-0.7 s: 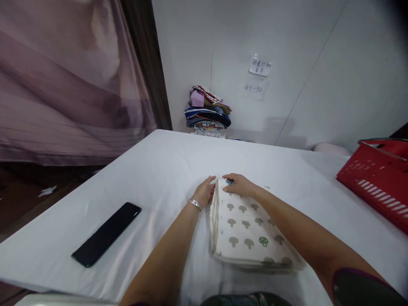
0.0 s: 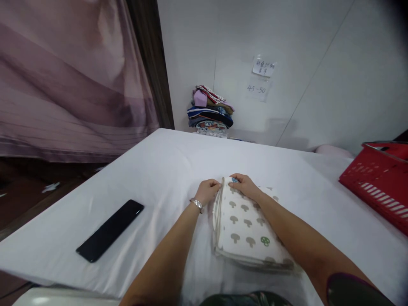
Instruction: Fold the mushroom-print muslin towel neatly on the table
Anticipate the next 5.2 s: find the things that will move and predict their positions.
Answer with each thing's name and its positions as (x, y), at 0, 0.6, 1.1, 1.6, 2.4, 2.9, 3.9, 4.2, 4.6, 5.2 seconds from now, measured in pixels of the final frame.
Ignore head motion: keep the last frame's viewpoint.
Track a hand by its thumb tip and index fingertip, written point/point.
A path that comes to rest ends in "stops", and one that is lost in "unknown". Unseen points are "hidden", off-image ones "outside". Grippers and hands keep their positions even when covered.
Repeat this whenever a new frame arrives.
mushroom-print muslin towel: (252, 224) (252, 224) (252, 225) (252, 224) (253, 222) (254, 220) (259, 228) (258, 226) (257, 224) (253, 219)
left hand: (220, 184)/(220, 188) (225, 185)/(227, 192) (221, 186)/(222, 190) (220, 186)/(222, 184) (221, 180)/(223, 180) (221, 189)/(219, 184) (221, 216)/(219, 216) (222, 222)/(215, 212) (228, 219)/(224, 202) (239, 215)/(231, 198)
right hand: (230, 184)/(229, 181) (232, 181)/(228, 182) (231, 181)/(226, 181) (229, 182)/(225, 181) (261, 197)/(261, 187) (248, 243)/(239, 225) (231, 257)/(224, 237) (224, 272)/(219, 239) (250, 242)/(244, 215) (268, 214)/(267, 201)

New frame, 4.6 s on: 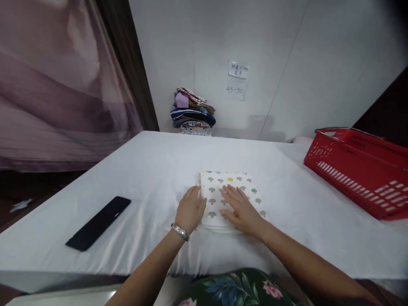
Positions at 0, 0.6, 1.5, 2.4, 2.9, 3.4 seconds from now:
mushroom-print muslin towel: (229, 200) (230, 200) (232, 200) (237, 200) (242, 192) (231, 191)
left hand: (206, 199)/(203, 187) (217, 198)/(212, 186) (207, 190)/(195, 181) (212, 186)/(213, 189) (227, 183)/(219, 179) (234, 182)/(224, 175)
right hand: (222, 213)/(218, 194) (242, 193)/(242, 184) (254, 191)/(251, 186) (258, 192)/(254, 187) (257, 179)/(253, 171) (236, 192)/(237, 173)

